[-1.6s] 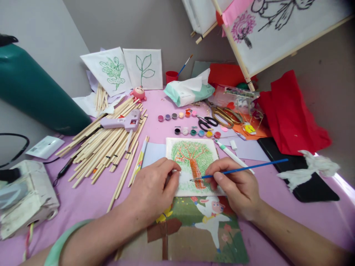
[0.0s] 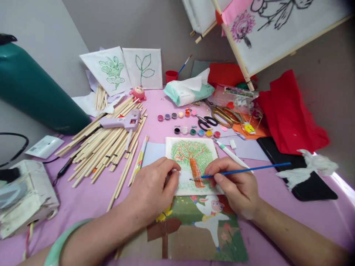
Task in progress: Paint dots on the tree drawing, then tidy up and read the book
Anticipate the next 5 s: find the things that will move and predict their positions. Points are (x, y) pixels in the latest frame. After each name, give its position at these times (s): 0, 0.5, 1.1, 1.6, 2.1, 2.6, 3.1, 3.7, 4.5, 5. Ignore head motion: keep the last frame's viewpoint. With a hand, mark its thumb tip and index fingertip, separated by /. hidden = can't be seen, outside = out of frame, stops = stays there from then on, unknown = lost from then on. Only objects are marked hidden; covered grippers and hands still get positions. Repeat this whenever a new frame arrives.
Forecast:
blue paintbrush: (240, 171) (241, 172) (246, 172) (247, 175) (252, 177) (250, 182) (254, 182) (249, 182) (252, 183) (252, 183)
right hand: (216, 174)/(210, 176) (217, 174)/(210, 176) (219, 174)/(214, 177) (219, 177)/(214, 179) (221, 177)/(216, 181) (219, 181)/(213, 184) stops

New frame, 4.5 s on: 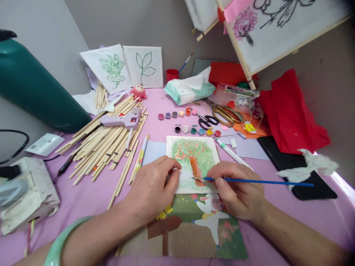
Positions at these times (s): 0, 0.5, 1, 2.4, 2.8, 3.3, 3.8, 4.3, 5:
blue paintbrush: (253, 181) (253, 181) (254, 180) (254, 179) (253, 177) (247, 177) stops

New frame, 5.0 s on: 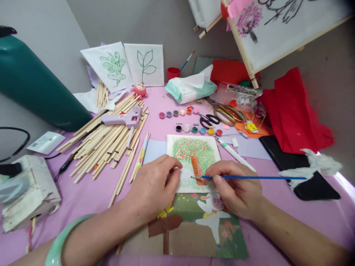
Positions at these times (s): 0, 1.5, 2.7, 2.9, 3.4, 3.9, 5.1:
blue paintbrush: (248, 177) (248, 176) (237, 151) (240, 153) (231, 158) (231, 160) (249, 144)
small white tissue wad: hidden hidden hidden hidden hidden (173, 166) (173, 158)
left hand: (177, 170)/(181, 172) (178, 170)/(181, 171) (175, 166)/(177, 167) (172, 167)/(178, 168) (173, 164)/(178, 167) (173, 167)/(179, 167) (171, 159)/(177, 153)
right hand: (218, 176)/(211, 180) (217, 174)/(211, 178) (224, 148)/(222, 156) (224, 151)/(220, 158) (219, 158)/(214, 168) (216, 161)/(209, 169) (228, 145)/(222, 152)

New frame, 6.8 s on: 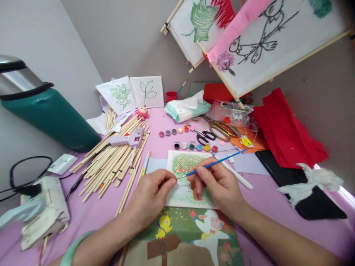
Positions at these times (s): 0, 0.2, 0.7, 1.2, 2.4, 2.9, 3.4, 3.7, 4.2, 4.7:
blue paintbrush: (212, 164) (223, 152) (216, 152) (206, 133) (251, 180) (236, 191) (240, 186) (241, 186) (239, 186) (233, 184)
left hand: (173, 180)/(175, 185) (170, 175)/(173, 179) (175, 189)/(178, 193) stops
right hand: (199, 167)/(198, 169) (211, 151)/(210, 157) (207, 151)/(206, 155) (194, 137)/(194, 138) (219, 179)/(213, 180) (210, 193)/(204, 193) (211, 188)/(207, 188) (214, 188)/(208, 188) (212, 187)/(206, 189) (209, 187)/(203, 190)

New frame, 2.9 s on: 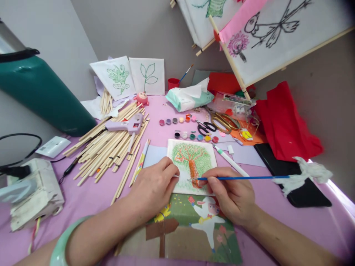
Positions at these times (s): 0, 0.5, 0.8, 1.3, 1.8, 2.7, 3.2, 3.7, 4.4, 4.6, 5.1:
blue paintbrush: (239, 178) (243, 174) (244, 173) (242, 173) (236, 172) (233, 172) (233, 175) (234, 175) (235, 176) (234, 174) (238, 172)

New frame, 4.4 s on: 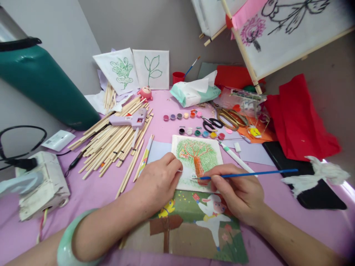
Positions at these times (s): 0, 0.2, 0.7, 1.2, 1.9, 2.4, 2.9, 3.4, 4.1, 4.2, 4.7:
blue paintbrush: (244, 174) (243, 172) (247, 171) (249, 178) (249, 168) (244, 172) (242, 174) (240, 174) (241, 173) (237, 173) (242, 171)
right hand: (213, 177)/(206, 178) (215, 175)/(208, 176) (217, 174)/(211, 175) (214, 177)/(211, 180) (219, 170)/(216, 174) (216, 173)/(213, 177) (211, 175)/(207, 178) (209, 176)/(206, 179) (210, 175)/(209, 180) (208, 175)/(205, 179) (211, 174)/(207, 177)

